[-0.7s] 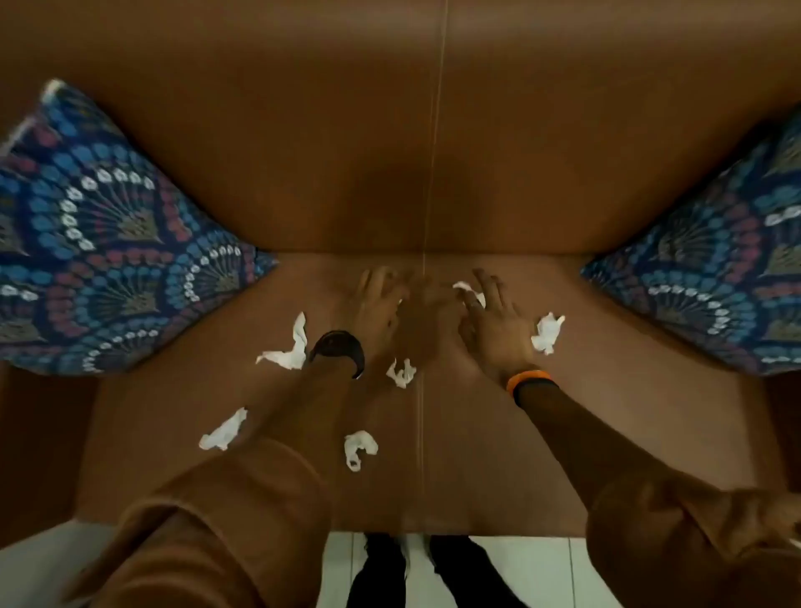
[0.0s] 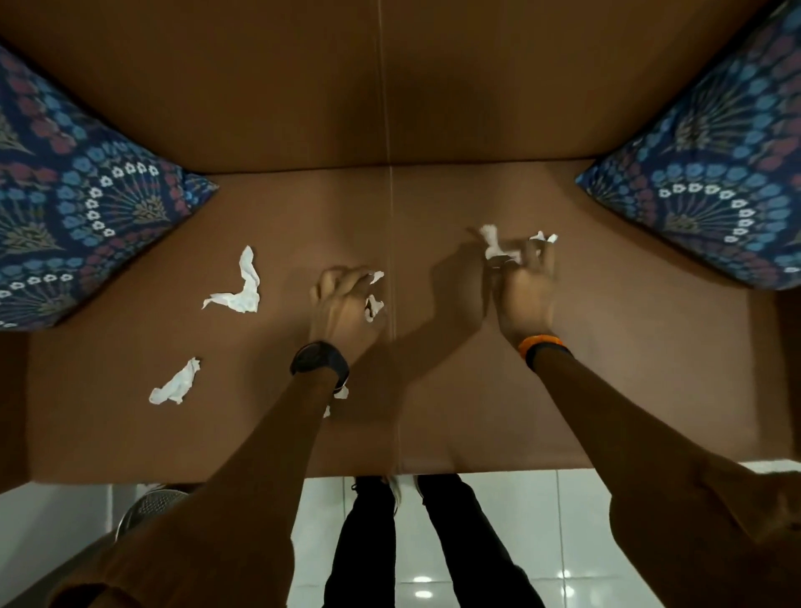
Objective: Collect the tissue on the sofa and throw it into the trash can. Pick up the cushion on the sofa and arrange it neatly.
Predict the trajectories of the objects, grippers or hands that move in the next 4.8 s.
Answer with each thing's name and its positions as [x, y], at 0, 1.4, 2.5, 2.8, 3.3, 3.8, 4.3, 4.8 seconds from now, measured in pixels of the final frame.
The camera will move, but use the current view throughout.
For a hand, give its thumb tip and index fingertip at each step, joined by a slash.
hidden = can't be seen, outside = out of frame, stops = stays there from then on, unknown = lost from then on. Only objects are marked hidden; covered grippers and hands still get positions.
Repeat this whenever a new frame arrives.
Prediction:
long bent white tissue: [244, 292] hidden [243, 296] [213, 336] [152, 533] hidden hidden hidden
oblong crumpled white tissue: [175, 384] [175, 384] [197, 339] [140, 394] hidden hidden hidden hidden
blue patterned cushion: [75, 201] [75, 201] [75, 201] [75, 201] [47, 190] [9, 176] outside [100, 113]
left hand: [376, 304]/[376, 275] [180, 557]/[183, 551] [188, 358]/[196, 346] [135, 412]/[146, 406] [133, 557]/[144, 546] [105, 562]/[73, 540] outside [23, 216]/outside
right hand: [508, 277]/[502, 273] [174, 550]/[177, 534] [246, 325]/[240, 315] [184, 350]/[213, 352] [135, 557]/[150, 547] [118, 561]/[100, 532] outside/[55, 170] [130, 217]/[189, 157]

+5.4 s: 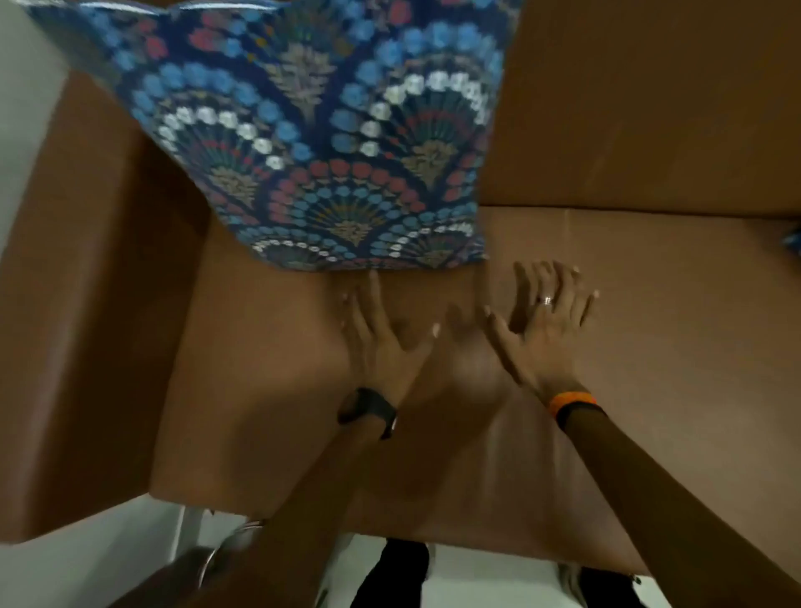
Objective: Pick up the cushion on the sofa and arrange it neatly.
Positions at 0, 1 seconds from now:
blue patterned cushion: [793, 239] outside
left hand: [442, 324]/[368, 270] outside
right hand: [489, 310]/[530, 269] outside

